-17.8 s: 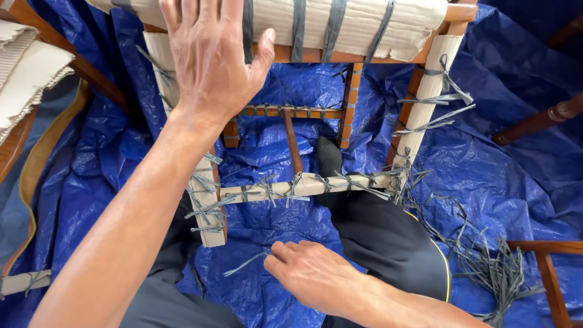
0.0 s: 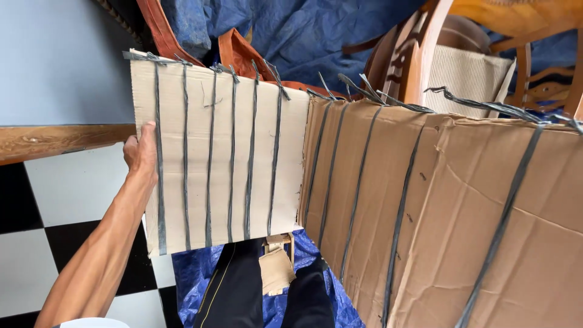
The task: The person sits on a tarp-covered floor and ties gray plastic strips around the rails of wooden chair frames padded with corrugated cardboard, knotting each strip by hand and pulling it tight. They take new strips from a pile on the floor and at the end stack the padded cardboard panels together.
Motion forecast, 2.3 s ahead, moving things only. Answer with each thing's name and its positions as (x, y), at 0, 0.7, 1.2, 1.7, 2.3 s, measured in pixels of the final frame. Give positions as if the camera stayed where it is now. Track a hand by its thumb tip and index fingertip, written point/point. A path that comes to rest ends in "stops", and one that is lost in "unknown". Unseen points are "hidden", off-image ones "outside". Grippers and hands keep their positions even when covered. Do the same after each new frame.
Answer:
cardboard-wrapped wooden chair: (351, 182) (337, 199) (291, 168) outside (200, 41)
left hand: (152, 122)/(152, 133) (170, 143)/(163, 155) (179, 148)/(136, 136) (182, 131)/(159, 107) (191, 152)/(193, 138)

